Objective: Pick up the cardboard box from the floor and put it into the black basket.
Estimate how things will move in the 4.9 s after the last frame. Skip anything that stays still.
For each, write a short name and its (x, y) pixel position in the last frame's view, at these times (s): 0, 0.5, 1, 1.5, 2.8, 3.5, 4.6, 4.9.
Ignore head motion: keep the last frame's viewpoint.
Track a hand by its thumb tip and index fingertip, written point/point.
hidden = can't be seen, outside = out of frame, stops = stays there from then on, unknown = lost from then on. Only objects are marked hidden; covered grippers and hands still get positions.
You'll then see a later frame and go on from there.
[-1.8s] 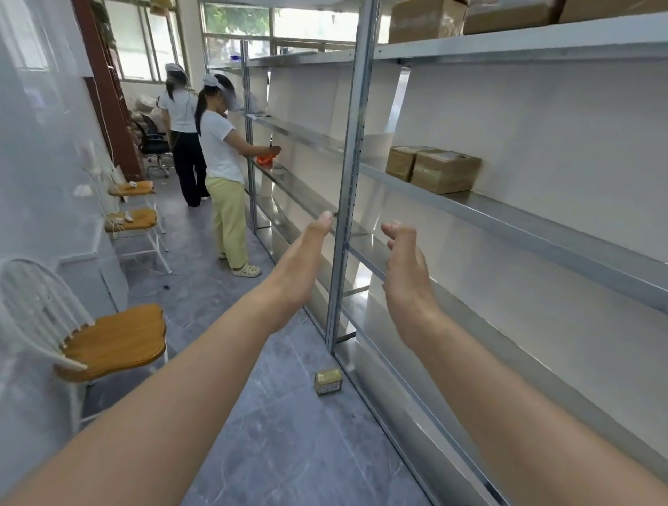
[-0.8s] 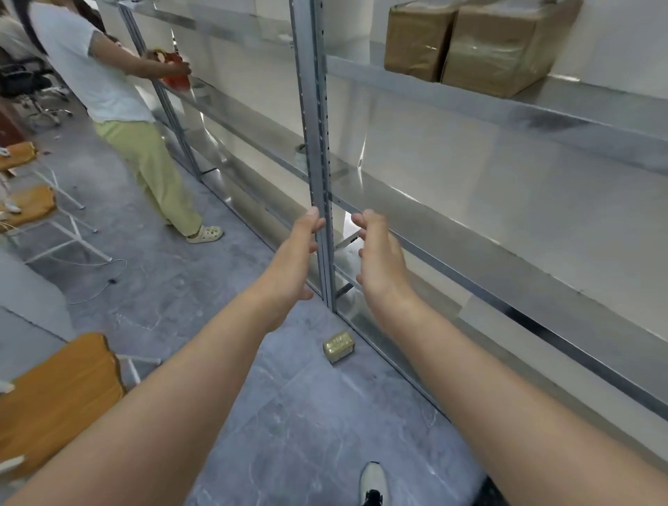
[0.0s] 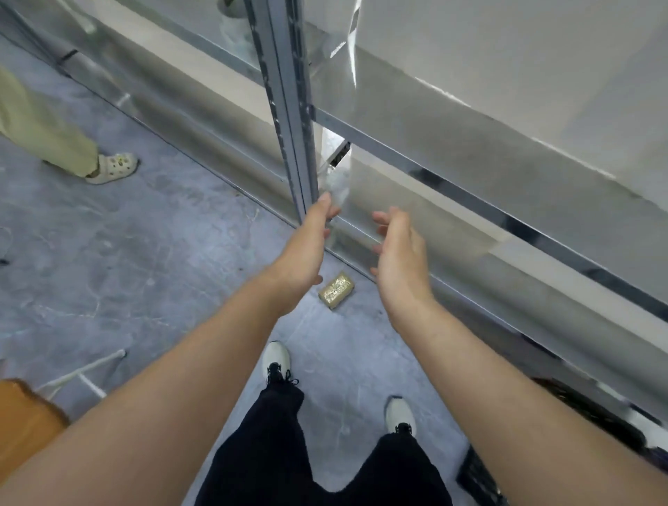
small taped cardboard box with shipping label: (336, 291) (336, 291) (336, 291) (336, 291) (325, 284) (320, 228) hidden hidden
left hand: (323, 191)/(345, 203) (316, 230)/(327, 239) (327, 262)/(331, 270) (326, 266)/(331, 275) (313, 257)/(321, 269) (296, 200)/(298, 194) unknown
right hand: (391, 206)/(359, 214) (347, 250)/(335, 253) (355, 282)/(344, 286) (351, 284)/(343, 287) (344, 286)/(338, 287) (345, 239)/(327, 233) unknown

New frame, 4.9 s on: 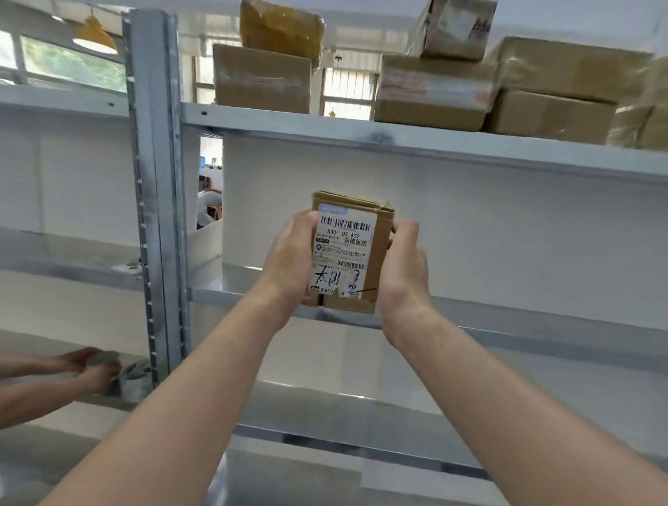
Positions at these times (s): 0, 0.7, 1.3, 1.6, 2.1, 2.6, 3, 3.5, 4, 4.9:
small taped cardboard box with shipping label: (349, 251) (476, 225) outside outside outside outside outside outside outside outside
left hand: (310, 207)/(343, 225) (445, 192)/(479, 207) outside outside outside outside outside outside outside outside
right hand: (399, 221)/(360, 238) (535, 200)/(506, 209) outside outside outside outside outside outside outside outside

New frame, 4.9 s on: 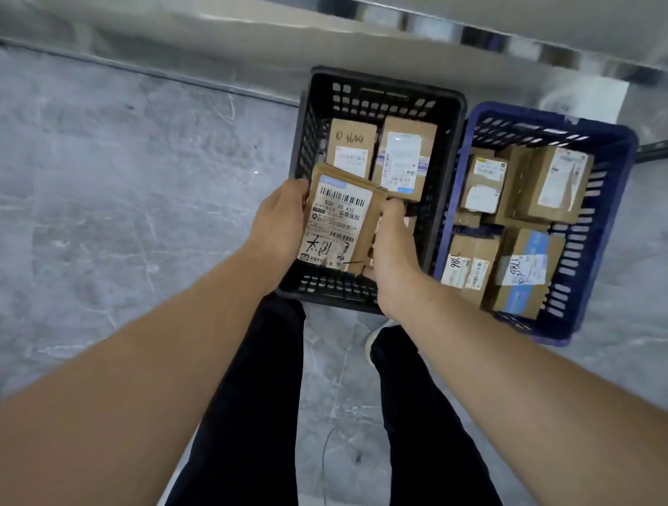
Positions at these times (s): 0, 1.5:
left hand: (300, 186)/(321, 208) (319, 217)/(334, 220)
right hand: (384, 205)/(349, 217) (369, 219)/(354, 226)

